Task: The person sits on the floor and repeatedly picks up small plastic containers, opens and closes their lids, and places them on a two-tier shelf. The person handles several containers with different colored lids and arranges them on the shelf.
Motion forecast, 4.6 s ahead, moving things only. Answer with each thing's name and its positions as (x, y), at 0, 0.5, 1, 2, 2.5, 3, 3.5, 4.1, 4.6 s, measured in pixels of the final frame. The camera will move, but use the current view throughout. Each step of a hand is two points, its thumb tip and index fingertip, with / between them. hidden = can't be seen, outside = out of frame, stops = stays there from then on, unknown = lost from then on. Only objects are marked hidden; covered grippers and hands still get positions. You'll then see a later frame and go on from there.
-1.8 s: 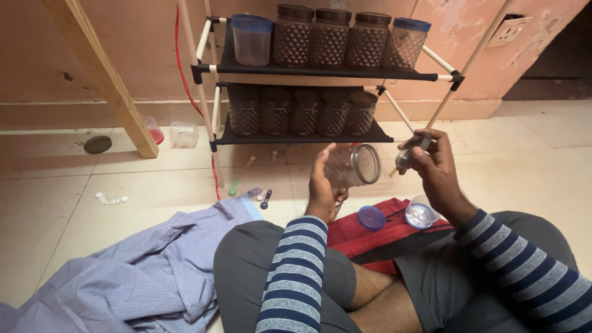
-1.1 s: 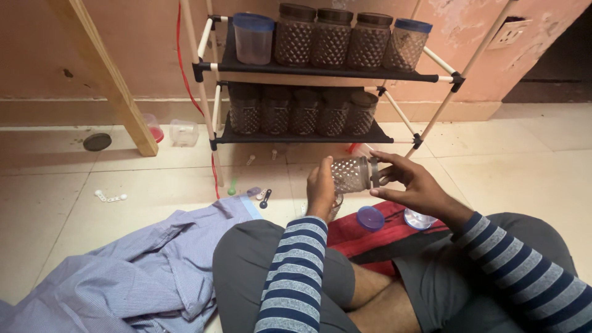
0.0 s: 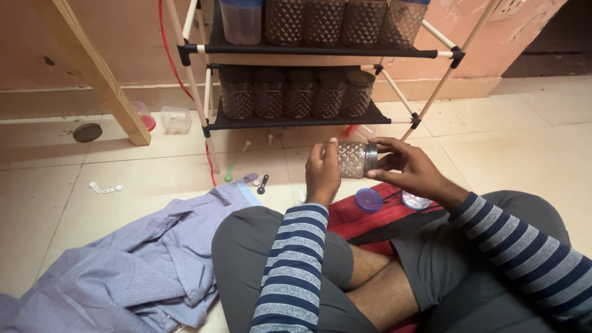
smoky diamond-textured jar: (351, 160) (357, 151) (371, 154) (374, 163) (371, 164) (370, 162) (371, 161) (360, 152) (359, 157)
dark brown jar lid: (371, 160) (378, 137) (383, 128) (373, 140) (370, 141) (369, 141) (384, 139) (385, 142) (380, 152)
left hand: (332, 139)/(334, 146) (334, 138)/(357, 149) (354, 143)/(360, 146) (365, 149)/(363, 131) (366, 150)/(360, 134) (366, 147)/(359, 131) (373, 156)/(365, 136) (358, 140)/(349, 135) (352, 141)/(349, 143)
right hand: (374, 177)/(369, 141) (374, 162)/(375, 124) (383, 155)/(386, 130) (373, 191)/(376, 133) (374, 189)/(374, 135) (372, 187)/(376, 132) (389, 147)/(388, 134) (390, 158)/(383, 121) (385, 173)/(378, 130)

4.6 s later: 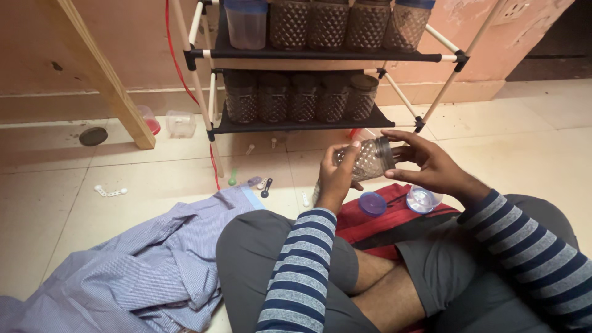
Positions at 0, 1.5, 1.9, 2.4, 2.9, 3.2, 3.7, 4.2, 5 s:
smoky diamond-textured jar: (364, 160) (362, 166) (368, 151) (371, 165) (368, 166) (371, 164) (374, 156) (378, 156) (378, 164)
dark brown jar lid: (385, 155) (383, 165) (389, 142) (386, 147) (387, 149) (387, 145) (380, 132) (380, 131) (377, 144)
left hand: (357, 144)/(353, 146) (353, 146)/(351, 154) (344, 137)/(313, 127) (354, 161)/(338, 161) (340, 143)/(324, 157) (369, 157)/(358, 159) (353, 145)/(366, 160) (359, 145)/(362, 152) (379, 152)/(366, 135)
right hand: (390, 177)/(383, 133) (387, 180)/(378, 149) (392, 153)/(390, 128) (387, 161)/(390, 136) (388, 161)/(391, 135) (393, 150)/(391, 136) (380, 175)/(388, 129) (372, 186)/(390, 126) (380, 191)/(381, 141)

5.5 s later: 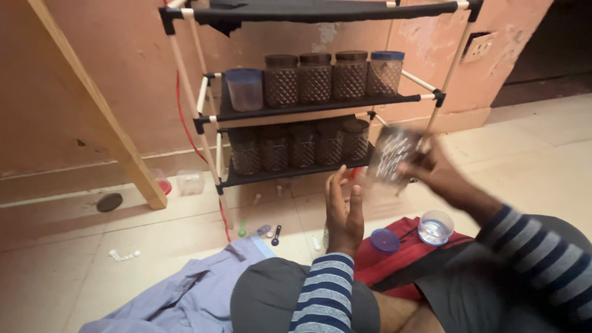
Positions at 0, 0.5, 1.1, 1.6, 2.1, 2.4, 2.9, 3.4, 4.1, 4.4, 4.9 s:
smoky diamond-textured jar: (393, 159) outside outside outside (399, 162) (389, 182) (365, 210) (393, 152) (376, 119) (362, 123) (357, 124)
dark brown jar lid: (404, 135) (405, 50) outside outside (406, 144) (395, 164) (368, 190) (408, 143) (387, 114) (373, 116) (361, 116)
left hand: (357, 186)/(343, 167) (348, 180)/(340, 168) (350, 181)/(338, 172) (340, 179)/(331, 172) (341, 195)/(333, 189) (366, 207)/(342, 194) (379, 213)/(353, 189) (366, 202)/(346, 189) (365, 198)/(352, 185) (362, 196)/(351, 186) (359, 195)/(349, 188)
right hand: (400, 167)/(412, 130) outside outside (410, 34)/outside (397, 173)/(416, 135) (389, 192)/(397, 150) (380, 220)/(366, 177) (396, 162)/(415, 132) (371, 123)/(382, 107) (370, 127)/(377, 104) (364, 126)/(363, 108)

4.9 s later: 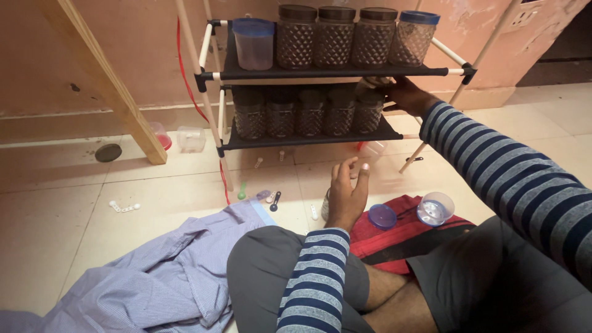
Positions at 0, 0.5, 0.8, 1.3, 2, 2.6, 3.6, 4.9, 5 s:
lidless diamond-textured jar: (327, 207) (327, 207) (327, 207) (332, 204) (340, 200) (345, 183) (351, 188) (356, 194) (356, 194)
blue-purple round lid: (382, 216) (382, 216) (382, 216) (382, 216) (384, 221) (382, 222) (380, 193) (394, 225) (394, 225)
left hand: (366, 168)/(356, 160) (364, 164)/(356, 156) (364, 163)/(355, 157) (347, 162)/(333, 160) (354, 205)/(331, 185) (359, 176)/(330, 166) (370, 199)/(345, 172) (370, 204)/(349, 181) (370, 204)/(348, 181)
right hand: (379, 92)/(380, 72) (384, 77)/(373, 76) (383, 77)/(374, 78) (418, 122)/(416, 106) (387, 214)/(379, 203) (393, 239)/(368, 210) (393, 204)/(368, 179) (377, 158)/(382, 147) (368, 162)/(372, 135)

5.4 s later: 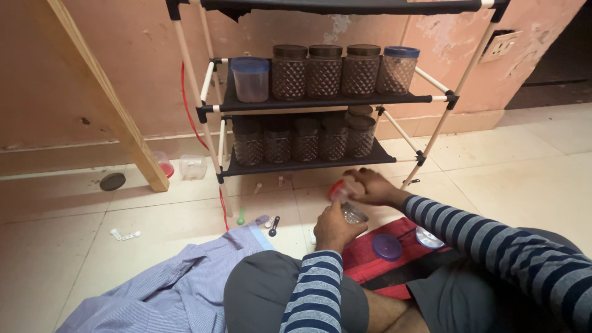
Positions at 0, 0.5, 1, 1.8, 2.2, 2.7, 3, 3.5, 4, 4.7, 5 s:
lidless diamond-textured jar: (350, 217) (348, 222) (336, 222) (327, 228) stops
small clear plastic container: (350, 189) (349, 200) (360, 204) (370, 200) (363, 203) (357, 202) (358, 209) (354, 204) (353, 207) stops
red round lid: (337, 189) (341, 196) (360, 192) (387, 197) (377, 200) (373, 198) (380, 205) (377, 203) stops
left hand: (365, 228)/(341, 205) (364, 231)/(335, 205) (351, 230)/(327, 203) (364, 193)/(360, 183) (346, 190)/(351, 188) (341, 190)/(353, 188) (341, 192)/(361, 197) (338, 185)/(360, 188) (338, 187)/(350, 188) (343, 189)/(353, 192) (342, 189)/(353, 193)
right hand: (352, 198)/(347, 175) (349, 210)/(341, 183) (363, 205)/(369, 191) (384, 181)/(376, 197) (371, 192)/(370, 198) (367, 214)/(374, 185) (381, 231)/(373, 186) (380, 230)/(370, 183) (371, 229)/(361, 184) (383, 184)/(365, 207) (372, 222)/(367, 190)

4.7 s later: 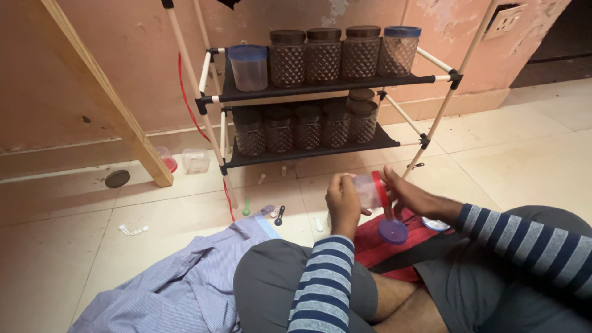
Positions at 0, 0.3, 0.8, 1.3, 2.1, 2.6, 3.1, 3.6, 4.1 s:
red round lid: (380, 189) (379, 190) (373, 185) (375, 182) (381, 176) (387, 182) (384, 184) (381, 176) (383, 182)
left hand: (347, 176)/(357, 178) (346, 176)/(357, 179) (341, 177)/(351, 179) (343, 176)/(352, 177) (349, 172)/(360, 175) (356, 174)/(363, 182) (350, 177)/(358, 184) (362, 170)/(362, 179) (364, 169)/(361, 180)
right hand: (387, 169)/(370, 192) (377, 207)/(371, 176) (380, 200)/(369, 169) (375, 197)/(368, 170) (374, 188)/(371, 163) (371, 203)/(367, 167) (366, 200)/(369, 162) (382, 192)/(369, 158) (387, 207)/(370, 165)

